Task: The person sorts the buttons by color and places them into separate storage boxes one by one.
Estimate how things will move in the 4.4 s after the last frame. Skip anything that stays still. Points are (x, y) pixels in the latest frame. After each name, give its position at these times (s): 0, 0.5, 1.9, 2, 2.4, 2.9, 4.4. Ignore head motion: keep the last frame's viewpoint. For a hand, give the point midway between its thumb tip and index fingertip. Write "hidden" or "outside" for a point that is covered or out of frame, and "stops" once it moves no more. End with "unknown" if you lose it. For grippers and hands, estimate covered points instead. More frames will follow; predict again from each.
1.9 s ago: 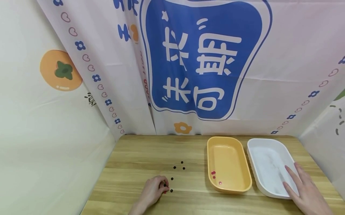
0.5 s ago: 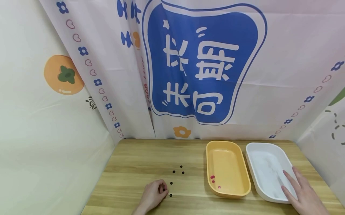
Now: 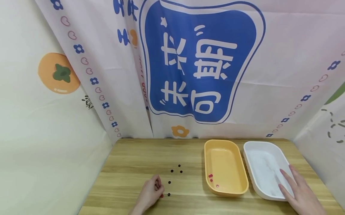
pink button: hidden hidden (166, 176) (166, 176) (175, 177) (194, 171) hidden
left hand: (159, 187) (161, 182) (164, 178) (165, 178) (172, 176) (191, 172) (182, 172)
right hand: (275, 175) (275, 176) (275, 177) (275, 176) (274, 176) (272, 177) (269, 187)

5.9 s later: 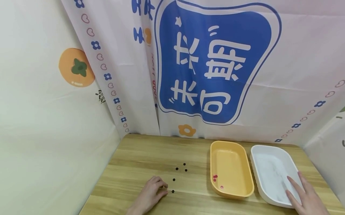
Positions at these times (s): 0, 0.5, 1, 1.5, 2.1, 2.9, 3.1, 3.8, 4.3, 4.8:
pink button: hidden hidden hidden hidden hidden (167, 181) (171, 182) (175, 175) (182, 170) (197, 164)
left hand: (163, 190) (164, 192) (163, 190) (162, 191) (162, 190) (166, 182) (168, 182) (174, 177) (182, 171) (196, 165)

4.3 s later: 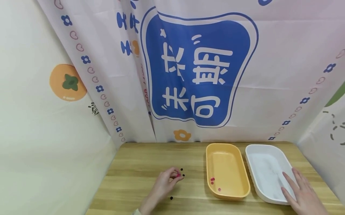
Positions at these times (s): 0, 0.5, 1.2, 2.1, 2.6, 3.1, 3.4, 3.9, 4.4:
pink button: (178, 174) (193, 168) (215, 170) (218, 180) (220, 186) stops
left hand: (178, 176) (191, 169) (212, 172) (219, 171) (205, 174) (184, 168) (181, 173) (181, 175) (179, 174)

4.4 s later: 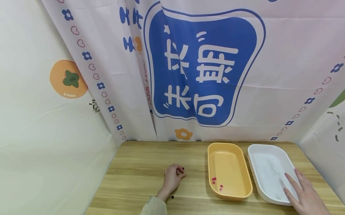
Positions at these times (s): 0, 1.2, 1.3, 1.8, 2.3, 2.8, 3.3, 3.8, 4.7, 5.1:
black button: hidden hidden hidden hidden hidden hidden (187, 167) (200, 165) (244, 172) (259, 180)
left hand: (180, 173) (178, 174) (178, 173) (179, 173) (178, 168) (183, 167) (186, 167) (198, 165) (241, 172) (257, 181)

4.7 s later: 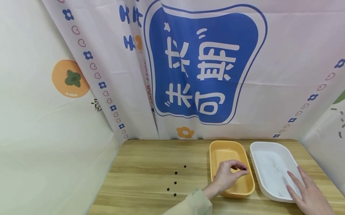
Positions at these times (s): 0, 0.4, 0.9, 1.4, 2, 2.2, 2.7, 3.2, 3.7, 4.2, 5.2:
black button: (246, 170) (261, 177) (275, 180) (267, 188) hidden hidden hidden hidden hidden hidden hidden
black button: (185, 166) (185, 166) (185, 166) (185, 166) (185, 166) (185, 166) (185, 166) hidden hidden hidden (213, 160)
left hand: (243, 170) (260, 178) (274, 180) (263, 177) (209, 153) (190, 153) (179, 164) (181, 165) (180, 166) (181, 162) (211, 160)

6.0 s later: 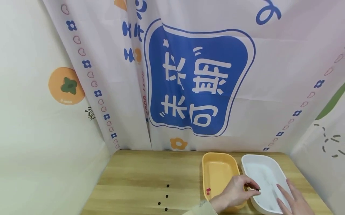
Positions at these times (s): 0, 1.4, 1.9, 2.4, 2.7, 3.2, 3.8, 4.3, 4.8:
left hand: (254, 191) (266, 192) (236, 186) (192, 174) (170, 179) (164, 183) (164, 182) (162, 181) (162, 178)

